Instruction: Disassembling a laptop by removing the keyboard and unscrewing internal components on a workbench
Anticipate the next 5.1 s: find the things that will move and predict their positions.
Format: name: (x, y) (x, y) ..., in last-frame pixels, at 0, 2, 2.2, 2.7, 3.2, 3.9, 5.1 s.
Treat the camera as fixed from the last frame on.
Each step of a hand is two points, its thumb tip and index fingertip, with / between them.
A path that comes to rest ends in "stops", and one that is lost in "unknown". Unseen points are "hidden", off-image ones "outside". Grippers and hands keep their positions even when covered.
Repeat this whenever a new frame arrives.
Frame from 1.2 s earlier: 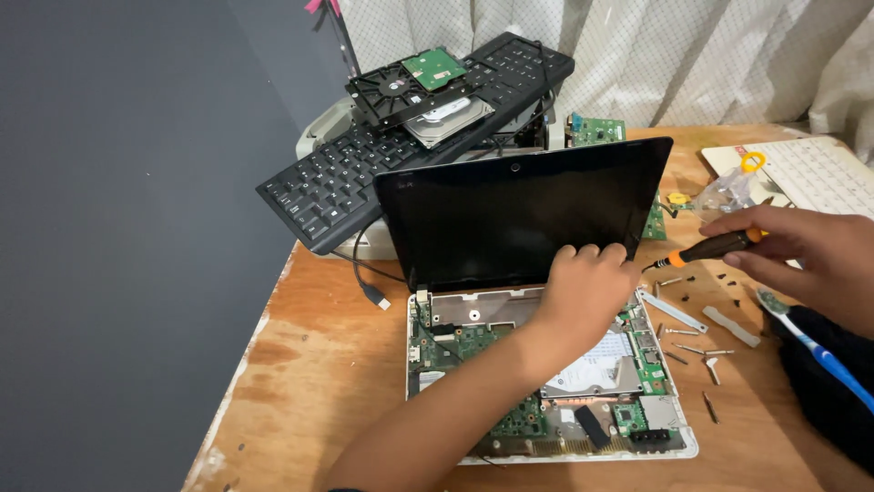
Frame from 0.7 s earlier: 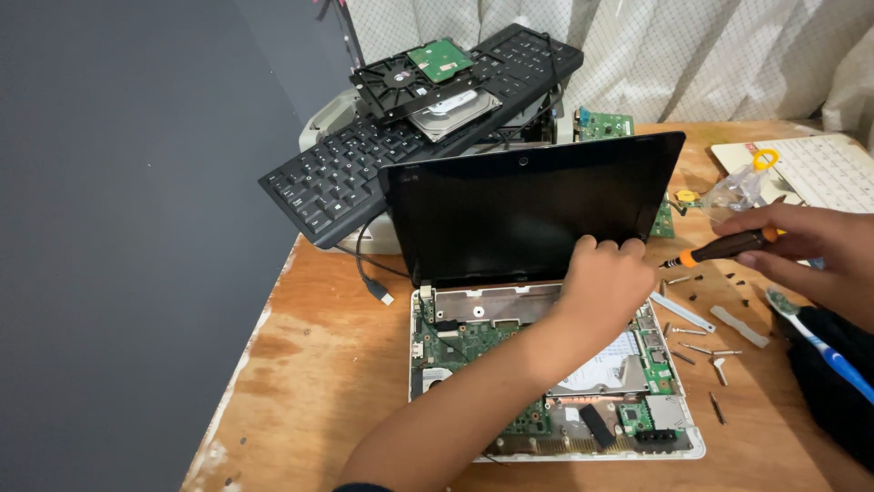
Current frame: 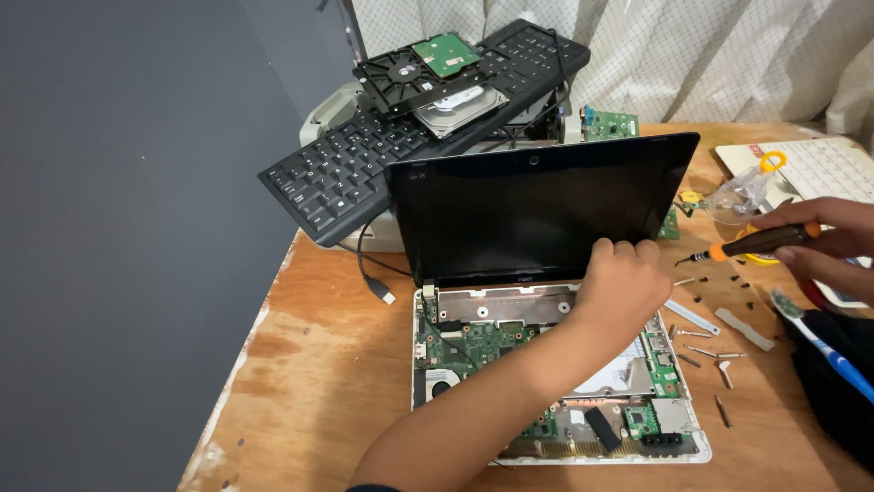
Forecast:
orange and black screwdriver: (758, 242) (867, 215) (871, 212) (846, 216) (810, 222) (702, 256) (705, 291)
left hand: (641, 276)/(645, 284) (716, 233)/(719, 247) (701, 242)/(701, 255) (722, 266)/(739, 272) (582, 389)/(600, 355) (576, 391)/(598, 365) (573, 386)/(596, 363)
right hand: (784, 254)/(759, 222) outside outside unknown

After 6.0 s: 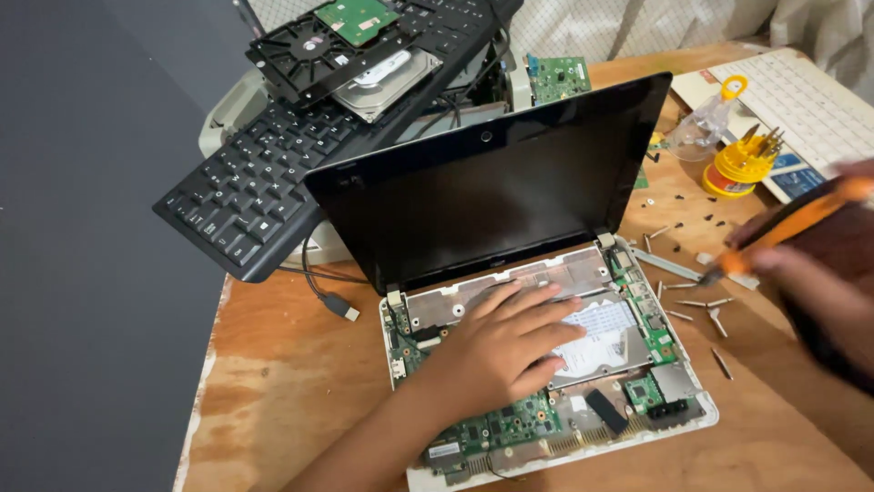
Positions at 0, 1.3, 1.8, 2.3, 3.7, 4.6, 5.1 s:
orange and black screwdriver: (789, 223) (685, 328) (684, 344) (686, 372) (689, 378) (697, 378) (704, 368)
left hand: (559, 360)/(578, 335) (559, 355)/(579, 333) (558, 354)/(577, 332) (558, 352)/(578, 331) (664, 386)/(679, 360) (689, 412)/(677, 351) (689, 398)/(693, 355)
right hand: (745, 267)/(797, 186) (682, 366)/(693, 285) (684, 384)/(684, 309) (722, 385)/(685, 343) (726, 399)/(690, 361) (724, 408)/(709, 368) (742, 374)/(706, 355)

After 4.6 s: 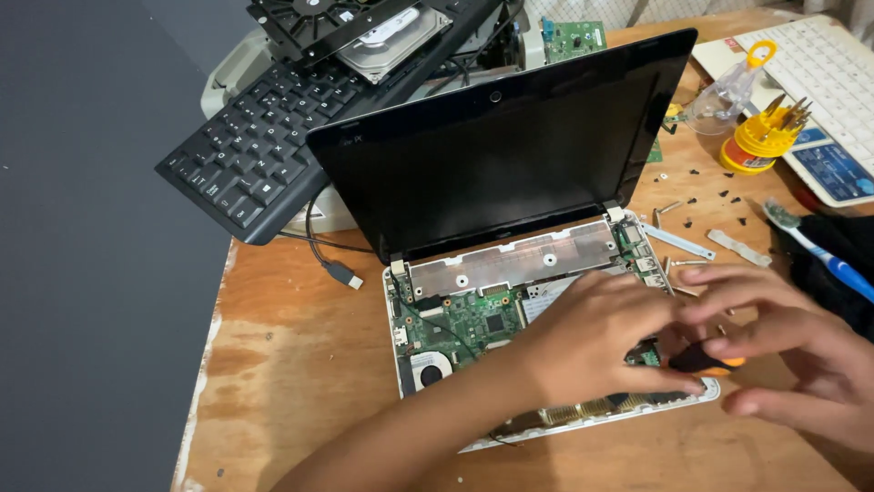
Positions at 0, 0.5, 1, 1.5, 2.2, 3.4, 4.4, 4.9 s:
orange and black screwdriver: (703, 361) (711, 350) (713, 356) (682, 350) (715, 334) outside outside outside
left hand: (693, 394)/(684, 333) (693, 380)/(700, 337) (686, 385)/(703, 333) (682, 394)/(664, 349) (634, 374)/(645, 362) (709, 216)/(715, 220) (667, 167)/(674, 177) (728, 176)/(748, 188)
right hand: (729, 391)/(716, 351) (750, 358)/(713, 337) (730, 380)/(719, 323) (688, 383)/(678, 319) (715, 360)/(707, 293) outside outside outside

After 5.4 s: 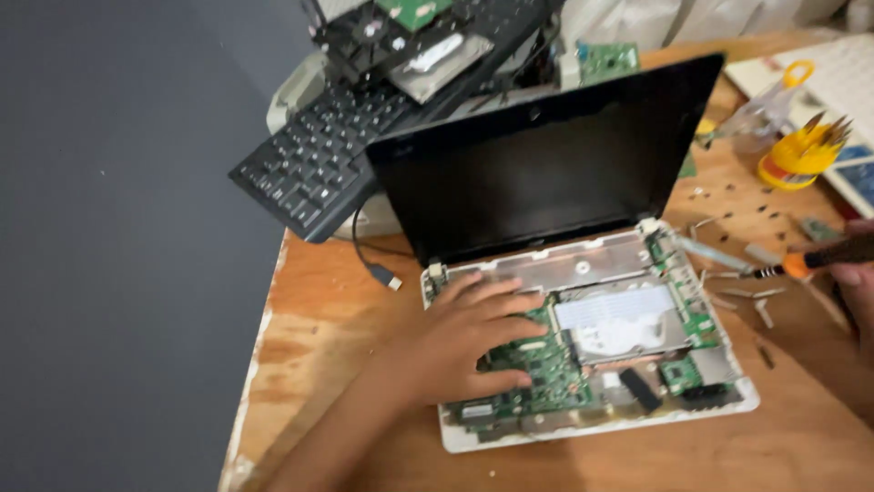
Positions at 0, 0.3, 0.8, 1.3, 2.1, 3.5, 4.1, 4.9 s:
orange and black screwdriver: (826, 257) (753, 262) (523, 345) (510, 359) (502, 391) (500, 404) (500, 402) (490, 412)
left hand: (526, 380)/(543, 333) (505, 391)/(528, 328) (480, 400)/(517, 324) (484, 406)/(513, 332) (481, 407)/(515, 327) (480, 412)/(514, 368) (486, 438)/(510, 406) (490, 452)/(519, 403)
right hand: (841, 265)/(843, 227) (720, 280)/(721, 264) (535, 374)/(538, 308) (525, 386)/(514, 322) (507, 423)/(509, 381) (519, 442)/(510, 394) (520, 433)/(497, 398) (500, 448)/(481, 410)

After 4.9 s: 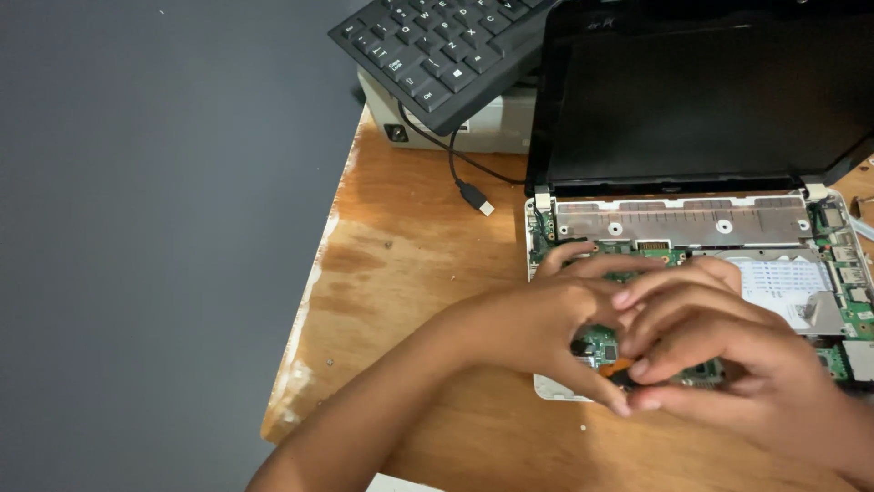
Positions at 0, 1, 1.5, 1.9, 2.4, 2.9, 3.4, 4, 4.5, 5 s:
orange and black screwdriver: (621, 372) (632, 358) (614, 376) (622, 366) (590, 288) (565, 267) (544, 264) (547, 261) (581, 254) (682, 248)
left hand: (619, 416)/(640, 367) (617, 403)/(656, 322) (602, 402)/(625, 364) (608, 401)/(646, 341) (614, 360)/(607, 322) (612, 327)/(603, 289) (589, 303)/(580, 281) (590, 302)/(585, 278) (601, 277)/(594, 243) (584, 291)/(614, 256)
right hand: (637, 414)/(628, 370) (659, 376)/(610, 326) (652, 400)/(603, 360) (655, 373)/(599, 348) (651, 311)/(628, 276) (626, 334)/(632, 333) outside (857, 177)/(850, 162) (652, 300)/(620, 194) (677, 286)/(706, 201)

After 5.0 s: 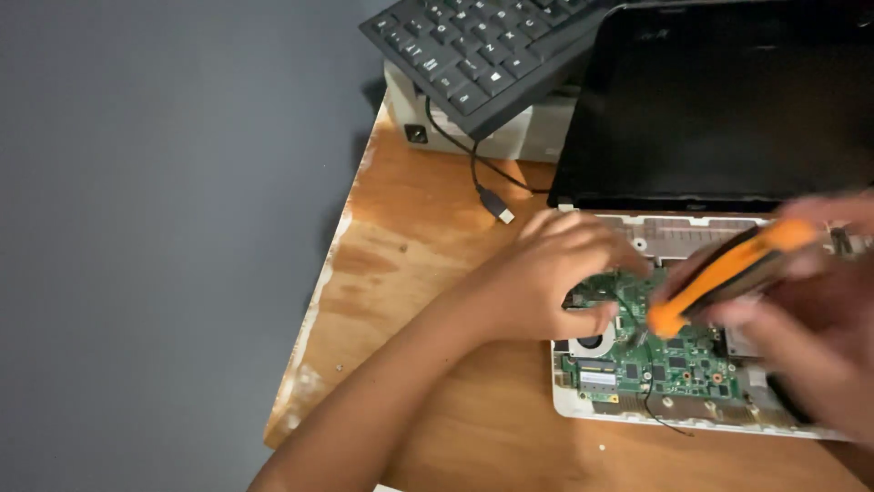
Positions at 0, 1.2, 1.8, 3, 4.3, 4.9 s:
orange and black screwdriver: (720, 275) (624, 333) (617, 372) (619, 391) (620, 362) (620, 376)
left hand: (608, 312)/(640, 277) (614, 342)/(642, 286) (612, 339)/(636, 287) (592, 415)/(613, 381) (590, 410)/(618, 366) (593, 414)/(607, 378)
right hand: (713, 313)/(748, 227) (644, 373)/(663, 298) (638, 401)/(634, 359) (641, 402)/(613, 398) (628, 397)/(617, 367) (636, 409)/(615, 350)

